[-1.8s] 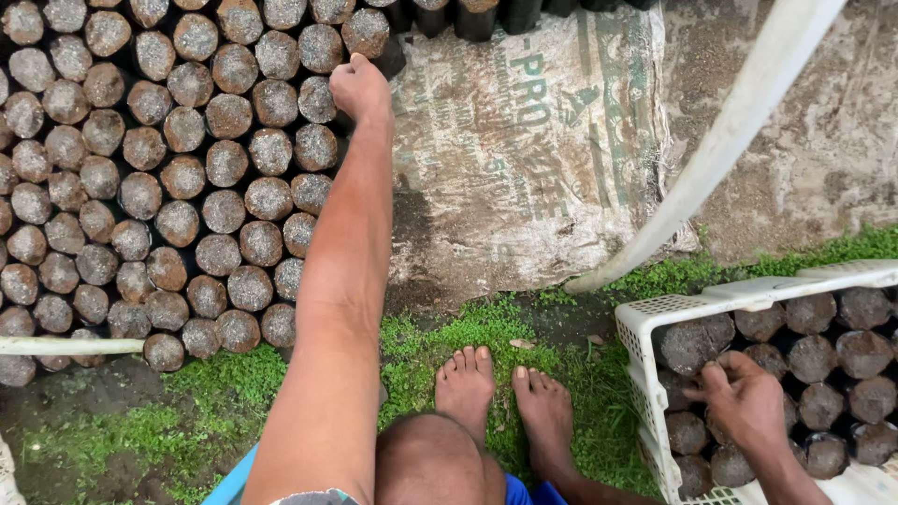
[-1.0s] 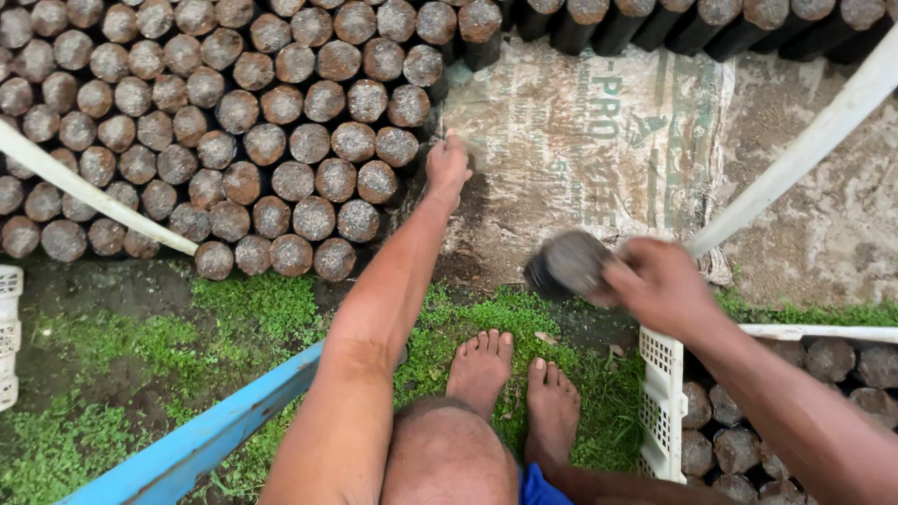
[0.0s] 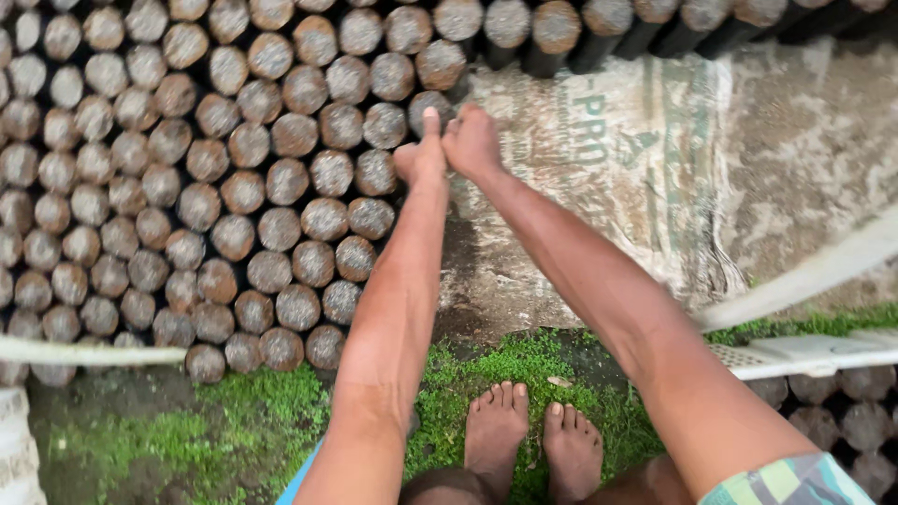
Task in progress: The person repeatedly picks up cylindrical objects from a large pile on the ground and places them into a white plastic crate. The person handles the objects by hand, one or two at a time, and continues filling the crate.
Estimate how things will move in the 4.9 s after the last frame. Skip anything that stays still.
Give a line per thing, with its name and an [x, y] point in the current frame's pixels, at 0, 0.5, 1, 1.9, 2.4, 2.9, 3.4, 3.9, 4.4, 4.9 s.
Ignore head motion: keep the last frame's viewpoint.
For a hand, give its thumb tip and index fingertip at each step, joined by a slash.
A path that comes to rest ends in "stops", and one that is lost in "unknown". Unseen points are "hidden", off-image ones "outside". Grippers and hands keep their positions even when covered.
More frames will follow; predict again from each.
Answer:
soil-filled black polybag: [429, 112] [443, 95] stops
left hand: [434, 112]/[425, 146] [513, 221]/[515, 248] outside/[776, 493] [813, 479]/[788, 458] [815, 471]/[785, 467] [819, 476]/[791, 463] [820, 473]/[786, 465] [817, 472]/[791, 460] stops
right hand: [456, 124]/[464, 127] [537, 294]/[542, 251] [686, 491]/[686, 472] [829, 502]/outside outside outside outside outside outside outside

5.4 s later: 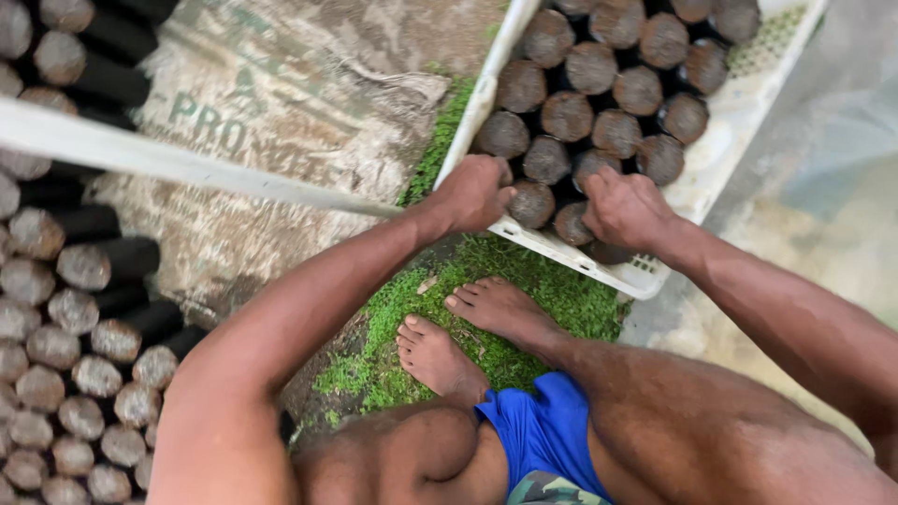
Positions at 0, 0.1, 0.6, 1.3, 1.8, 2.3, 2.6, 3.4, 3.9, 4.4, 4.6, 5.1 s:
soil-filled black polybag: [595, 171] [595, 178] [406, 203] [75, 315] [87, 320] [88, 310] stops
soil-filled black polybag: [574, 223] [574, 229] [435, 287] [129, 348] [129, 349] [129, 337] stops
soil-filled black polybag: [546, 160] [546, 160] [546, 160] [546, 160] [546, 160] [546, 160] [546, 160] [493, 118] [520, 115] [295, 226] [218, 339] [199, 376]
soil-filled black polybag: [530, 205] [530, 205] [530, 205] [530, 205] [530, 205] [530, 205] [530, 205] [514, 158] [535, 152] [399, 237] [317, 301] [263, 323]
left hand: [510, 196]/[501, 195] [511, 202]/[498, 193] [299, 273]/[297, 275] [144, 347]/[142, 340] [117, 348]/[140, 333] [315, 248]/[343, 277] [418, 136]/[443, 161] [427, 115]/[431, 130] [373, 172]/[394, 182] [238, 290]/[264, 297] [186, 371]/[202, 348] [179, 411]/[193, 408]
right hand: [590, 208]/[601, 195] [588, 218]/[599, 198] [435, 274]/[431, 243] [94, 351]/[75, 337] [85, 352]/[80, 344] [350, 298]/[355, 289] [512, 158]/[514, 147] [490, 149]/[507, 142] [525, 154]/[540, 138] [333, 279]/[301, 257] [224, 359]/[222, 350] [189, 393]/[181, 386]

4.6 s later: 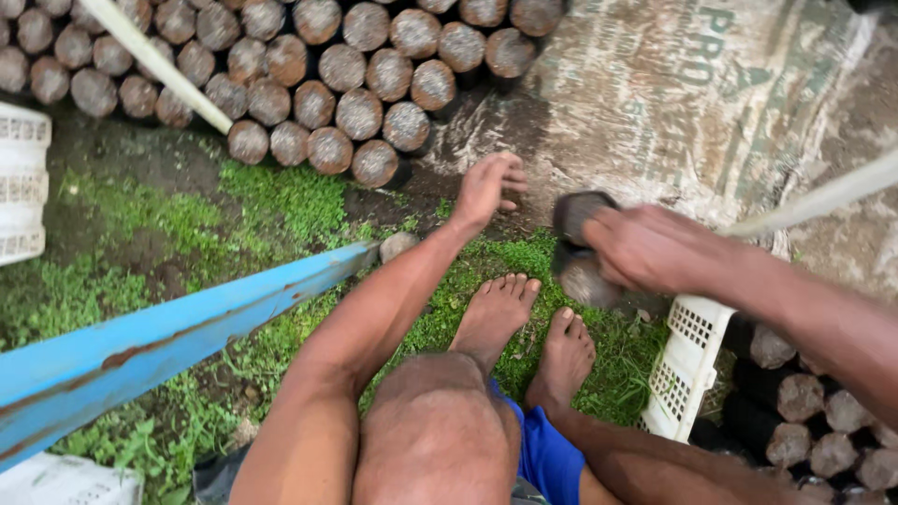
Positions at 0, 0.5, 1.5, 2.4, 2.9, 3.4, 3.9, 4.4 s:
soil-filled black polybag: [586, 217] [480, 153] [447, 147] [435, 168] stops
soil-filled black polybag: [589, 278] [513, 192] [504, 112] [475, 96] [445, 121] stops
soil-filled black polybag: [751, 369] [751, 369] [751, 369] [751, 369] [751, 369] [751, 369] [751, 369] [805, 421]
left hand: [506, 158]/[518, 162] [452, 148]/[447, 155] [434, 163]/[434, 181] [479, 186]/[458, 174] [538, 208]/[538, 191] [891, 465]/[868, 457] [819, 473]/[825, 439] [626, 318]/[622, 315]
right hand: [604, 253]/[617, 252] [485, 164]/[492, 156] [531, 114]/[525, 120] [483, 110]/[500, 111] [545, 155]/[553, 167] outside [798, 437]/[781, 441] [767, 425]/[767, 441]

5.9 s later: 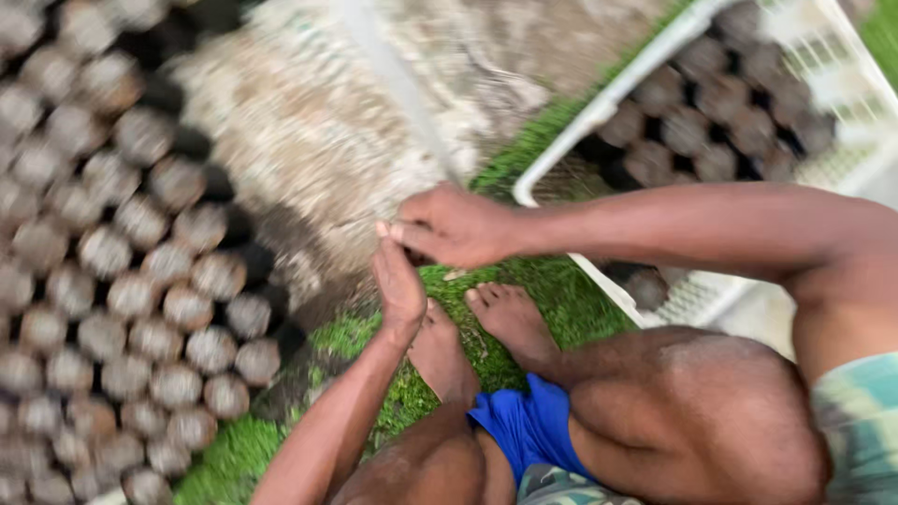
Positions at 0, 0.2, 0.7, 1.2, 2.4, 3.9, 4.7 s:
soil-filled black polybag: [695, 238] [695, 238] [695, 238] [695, 238] [758, 216] [149, 23] [160, 28]
soil-filled black polybag: [645, 289] [645, 289] [645, 289] [645, 289] [706, 270] [192, 79] [199, 82]
left hand: [380, 225]/[420, 245] [570, 170]/[566, 199] [727, 235]/[699, 230] [714, 233]/[690, 229] [682, 231]/[665, 225] [191, 73]/[215, 106] [190, 72]/[215, 91]
right hand: [410, 233]/[430, 241] [517, 294]/[511, 279] [690, 265]/[690, 258] [741, 260]/[739, 260] [760, 258]/[778, 242] [166, 46]/[150, 25] [212, 49]/[212, 58]

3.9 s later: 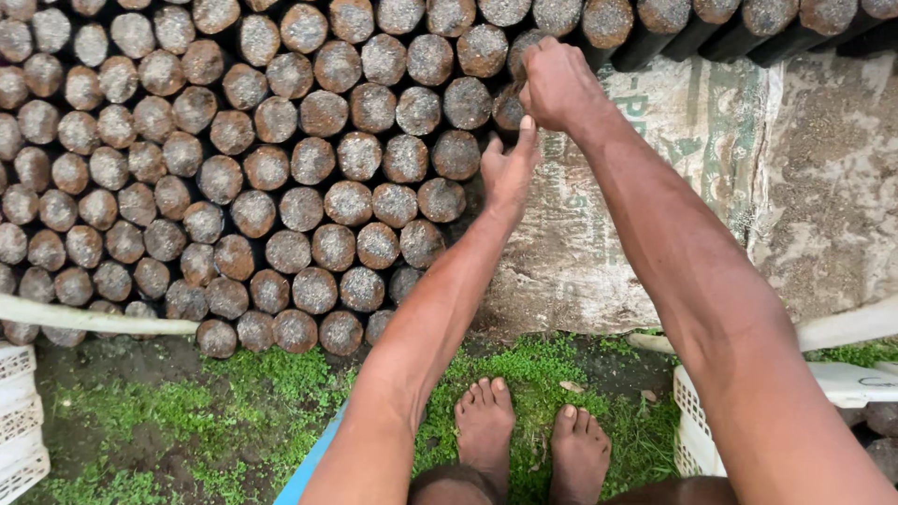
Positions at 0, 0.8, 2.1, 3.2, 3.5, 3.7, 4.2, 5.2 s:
soil-filled black polybag: [528, 53] [537, 70] stops
soil-filled black polybag: [511, 109] [505, 112] [490, 96] stops
soil-filled black polybag: [796, 462] [796, 462] [796, 462] [796, 462] [796, 462] [796, 462] [796, 462] [816, 503]
left hand: [529, 122]/[505, 140] [523, 113]/[521, 136] [637, 51]/[603, 62] outside outside outside outside outside
right hand: [531, 88]/[534, 64] [545, 100]/[536, 103] [637, 424]/[633, 421] outside outside outside outside outside

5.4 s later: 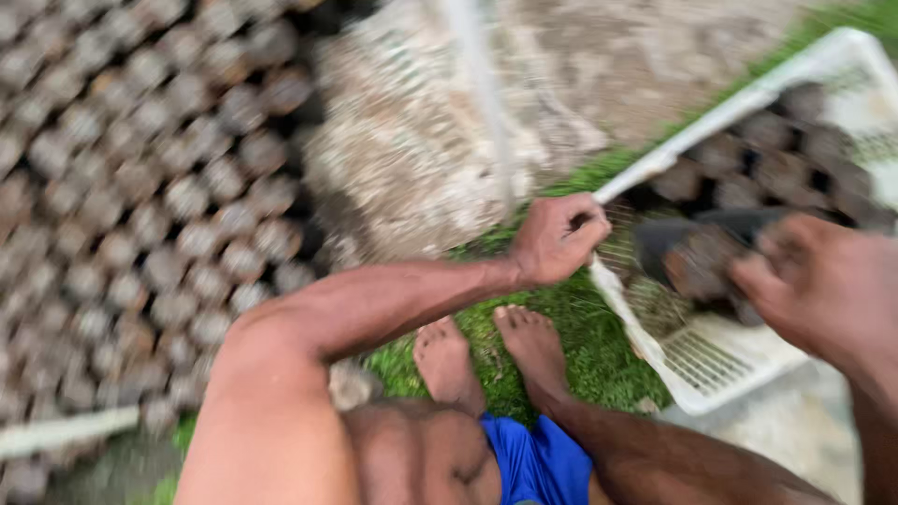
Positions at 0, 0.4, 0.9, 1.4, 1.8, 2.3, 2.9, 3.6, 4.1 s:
soil-filled black polybag: [699, 262] [423, 283] [290, 197] [293, 191] [305, 193] stops
soil-filled black polybag: [769, 236] [424, 198] [286, 138] [283, 141] [293, 145] stops
soil-filled black polybag: [675, 180] [675, 180] [675, 180] [675, 180] [675, 180] [675, 180] [675, 180] [679, 192] [621, 266]
soil-filled black polybag: [737, 208] [737, 208] [737, 208] [737, 208] [737, 208] [737, 208] [728, 214] [731, 186] [672, 182]
left hand: [602, 224]/[602, 228] [320, 227]/[336, 231] [289, 212]/[287, 206] [275, 185]/[291, 200] [368, 208]/[393, 230] [660, 229]/[645, 243] [657, 236]/[640, 240] [648, 233]/[636, 236] [477, 233]/[475, 240]
right hand: [741, 267]/[772, 260] [404, 262]/[415, 240] [266, 179]/[268, 173] [266, 174]/[260, 164] [410, 247]/[413, 241] [712, 204]/[720, 197] [701, 200]/[704, 199] [699, 190]/[721, 192] [592, 236]/[622, 218]

